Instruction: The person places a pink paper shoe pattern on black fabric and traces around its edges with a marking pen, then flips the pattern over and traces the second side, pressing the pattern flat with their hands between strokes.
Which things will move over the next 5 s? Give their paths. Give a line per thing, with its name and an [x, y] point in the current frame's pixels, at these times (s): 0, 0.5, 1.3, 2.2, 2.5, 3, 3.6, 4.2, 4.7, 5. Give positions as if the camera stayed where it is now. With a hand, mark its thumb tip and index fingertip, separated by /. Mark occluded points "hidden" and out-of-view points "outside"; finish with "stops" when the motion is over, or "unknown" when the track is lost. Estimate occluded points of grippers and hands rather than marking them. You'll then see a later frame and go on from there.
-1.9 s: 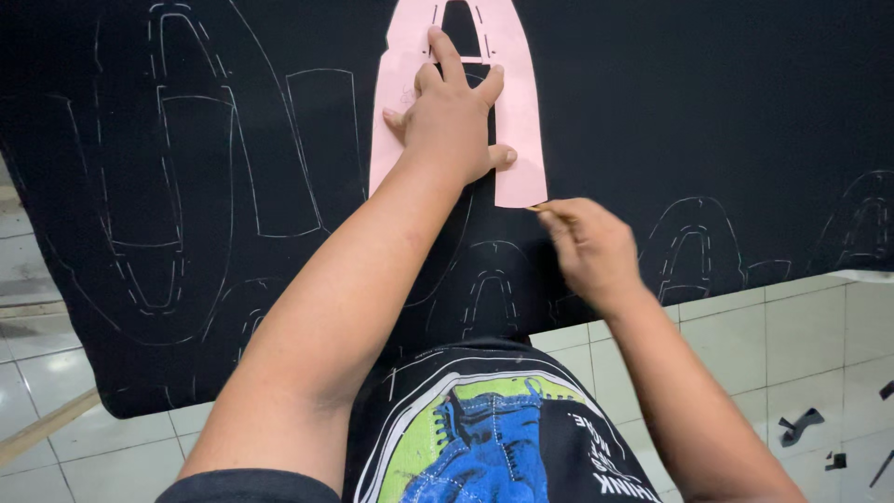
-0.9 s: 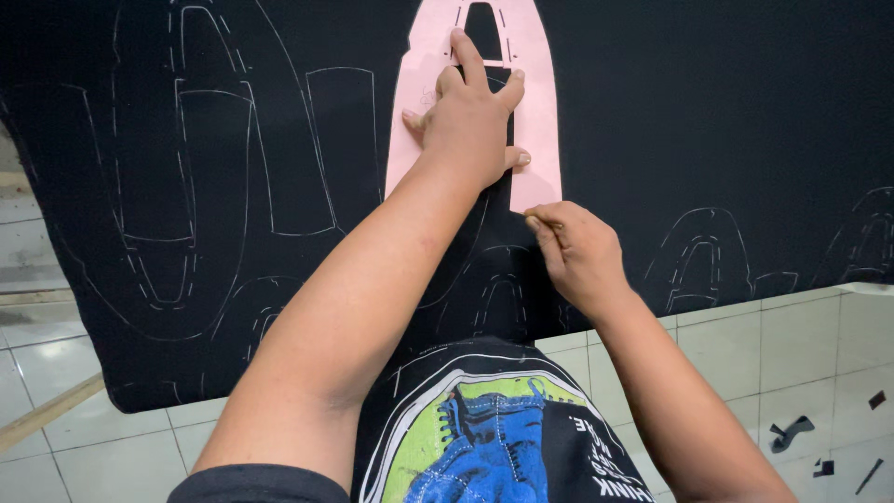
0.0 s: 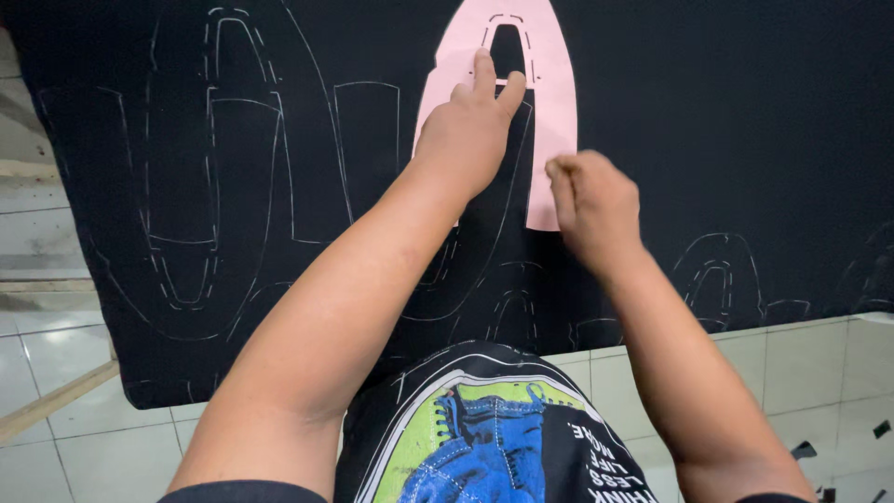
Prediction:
thin gold marking pen: [553, 163] [549, 100] [566, 108] [587, 76] [599, 97] [601, 158] [628, 152] [630, 144] [630, 246] [650, 244]
left hand: [482, 128]/[513, 67] [458, 132]/[472, 107] [448, 141]/[460, 112] [506, 162]/[510, 146] [517, 179]/[521, 162] [532, 183]/[538, 168] [557, 176]/[563, 163] [567, 175]/[572, 160] [577, 225]/[612, 127] [589, 229]/[633, 115]
right hand: [549, 167]/[554, 165] [550, 105]/[552, 105] [561, 101]/[560, 105] [576, 65]/[578, 63] [588, 80]/[589, 84] [601, 152]/[601, 151] [628, 149]/[630, 146] [628, 143]/[628, 140] [639, 249]/[637, 241] [656, 249]/[657, 242]

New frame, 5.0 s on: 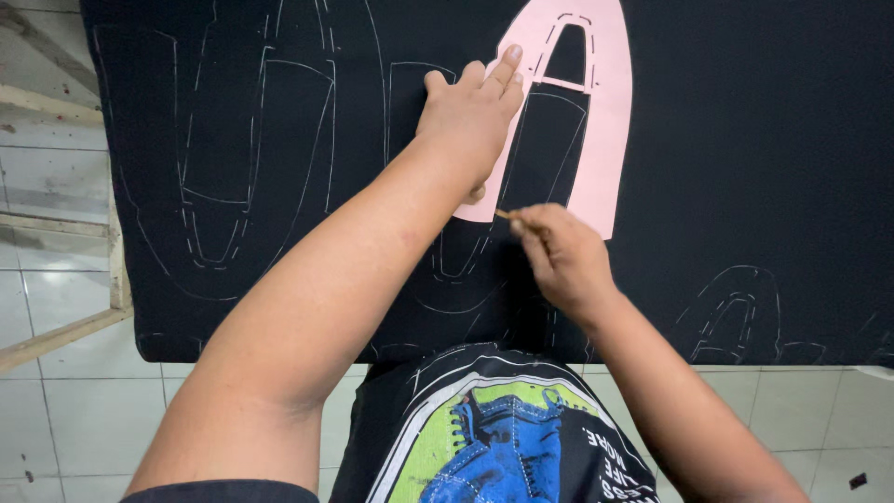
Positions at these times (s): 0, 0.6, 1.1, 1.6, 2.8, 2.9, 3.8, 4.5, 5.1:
thin gold marking pen: [510, 217] [538, 218] [499, 195] [574, 161] outside outside outside [591, 12] outside
left hand: [463, 198]/[513, 79] [499, 186]/[550, 70] [504, 170]/[556, 52] [520, 116]/[544, 77] [546, 108]/[578, 31] [547, 98]/[577, 26] [546, 101]/[546, 73] [530, 107]/[537, 78] [522, 96]/[551, 24]
right hand: [516, 222]/[518, 215] [539, 230]/[538, 221] [504, 213]/[500, 200] [585, 167]/[585, 163] outside outside outside outside outside

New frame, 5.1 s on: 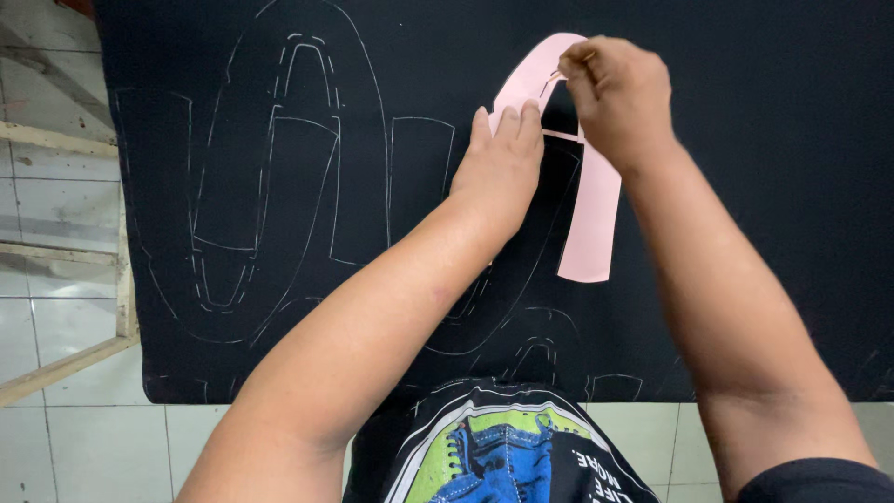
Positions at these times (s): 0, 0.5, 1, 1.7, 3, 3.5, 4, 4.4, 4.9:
pink paper shoe pattern: [562, 136] [562, 136] [562, 136] [562, 136] [562, 136] [562, 136] [562, 136] [526, 129] [652, 318]
thin gold marking pen: [567, 68] [560, 70] [566, 64] [563, 64] [554, 128] [562, 127] [607, 133] [612, 189] [768, 332]
left hand: [509, 181]/[534, 117] [503, 175]/[540, 108] [501, 168]/[566, 134] [487, 171]/[555, 131] [465, 182]/[534, 131] [455, 180]/[526, 132] [461, 161]/[517, 129] [429, 232]/[404, 152] [367, 322]/[338, 285]
right hand: [561, 59]/[566, 56] [564, 55]/[566, 50] [577, 43]/[573, 42] [573, 51]/[571, 52] [559, 120]/[561, 120] [563, 120]/[561, 123] [601, 142]/[584, 136] [591, 190]/[593, 178] [732, 323]/[749, 306]

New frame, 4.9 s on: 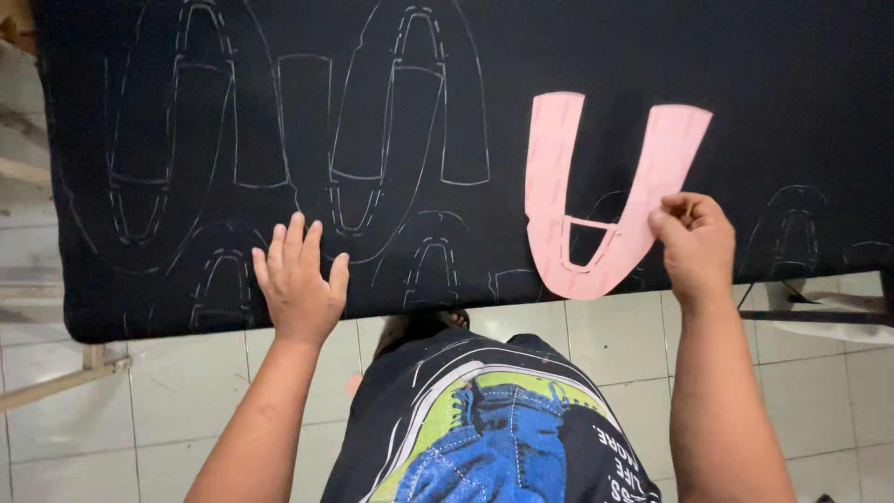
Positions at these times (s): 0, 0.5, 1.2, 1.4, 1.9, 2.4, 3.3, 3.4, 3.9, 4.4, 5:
pink paper shoe pattern: [592, 224] [561, 161] [562, 161] [565, 160] [564, 161] [565, 158] [566, 164] [567, 164] [564, 161] [558, 156] [556, 156]
thin gold marking pen: [686, 211] [645, 149] [634, 148] [635, 150] [632, 149] [634, 145] [646, 70] [650, 69] [652, 68] [645, 66] [642, 62]
left hand: [344, 257]/[315, 224] [490, 229]/[470, 174] [505, 221]/[482, 171] [506, 222]/[491, 179] [505, 225]/[496, 186] [535, 250]/[494, 178] [532, 252]/[504, 201] [534, 253]/[504, 202] [533, 252]/[500, 200] [529, 249]/[499, 200] [523, 244]/[500, 200]
right hand: [656, 210]/[668, 194] [611, 152]/[621, 145] [606, 158]/[611, 160] [607, 161]/[612, 162] [605, 160]/[611, 160] [607, 152]/[610, 156] [616, 94]/[627, 60] [624, 90]/[627, 73] [625, 77]/[622, 70] [620, 73]/[616, 65] [617, 72]/[611, 64]

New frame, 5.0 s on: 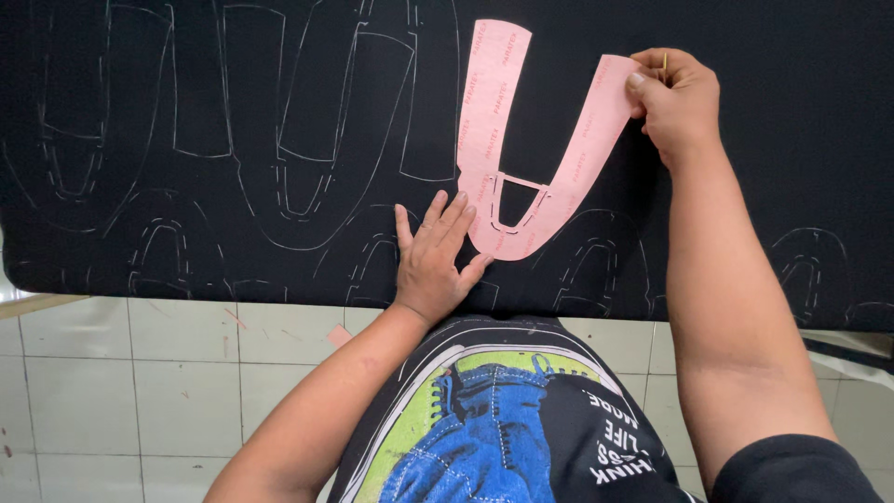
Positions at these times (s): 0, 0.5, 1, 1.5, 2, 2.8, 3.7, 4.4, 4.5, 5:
pink paper shoe pattern: [524, 182] [520, 181] [519, 180] [517, 179] [514, 177] [509, 176] [506, 174] [504, 176] [492, 196] [492, 196]
thin gold marking pen: [664, 66] [660, 63] [658, 64] [652, 67] [652, 67] [651, 69] [649, 70] [639, 62] [564, 89] [444, 199]
left hand: [488, 258]/[470, 209] [485, 255]/[467, 205] [486, 258]/[471, 212] [482, 255]/[466, 209] [478, 253]/[459, 205] [472, 252]/[457, 206] [471, 249]/[460, 210] [469, 223]/[467, 212] [476, 224]/[470, 211] [485, 252]/[479, 228]
right hand: [632, 73]/[627, 62] [629, 69]/[626, 55] [628, 71]/[626, 56] [622, 74]/[621, 63] [622, 73]/[622, 62] [620, 73]/[619, 65] [616, 69]/[616, 60] [616, 55]/[607, 71] [568, 80]/[560, 91] [439, 189]/[445, 189]

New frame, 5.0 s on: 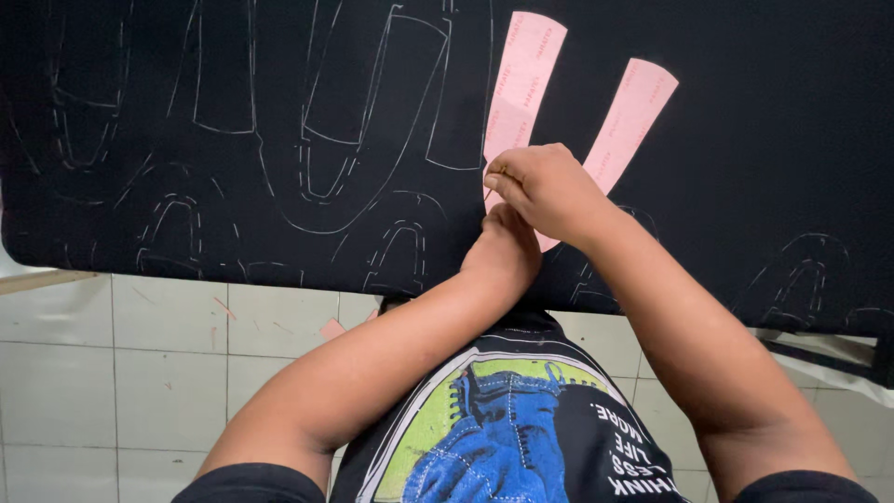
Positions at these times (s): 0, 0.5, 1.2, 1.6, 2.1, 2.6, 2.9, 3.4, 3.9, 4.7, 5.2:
thin gold marking pen: [490, 190] [489, 169] [502, 99] [516, 44] [529, 19] [571, 36] [584, 45] [538, 185] [541, 186] [538, 212] [569, 205]
left hand: [515, 248]/[509, 223] [529, 234]/[515, 221] [516, 203]/[500, 153] [521, 186]/[508, 128] [522, 134]/[512, 73] [521, 136]/[518, 66] [508, 148]/[529, 80] [486, 212]/[531, 92] [486, 212]/[529, 88] stops
right hand: [488, 179]/[491, 180] [491, 169]/[495, 167] [499, 88]/[507, 89] [506, 32]/[512, 33] outside [565, 16]/[571, 15] [586, 27]/[592, 31] [545, 187]/[545, 184] [550, 187]/[548, 182] [544, 227]/[540, 218] [569, 211]/[572, 209]

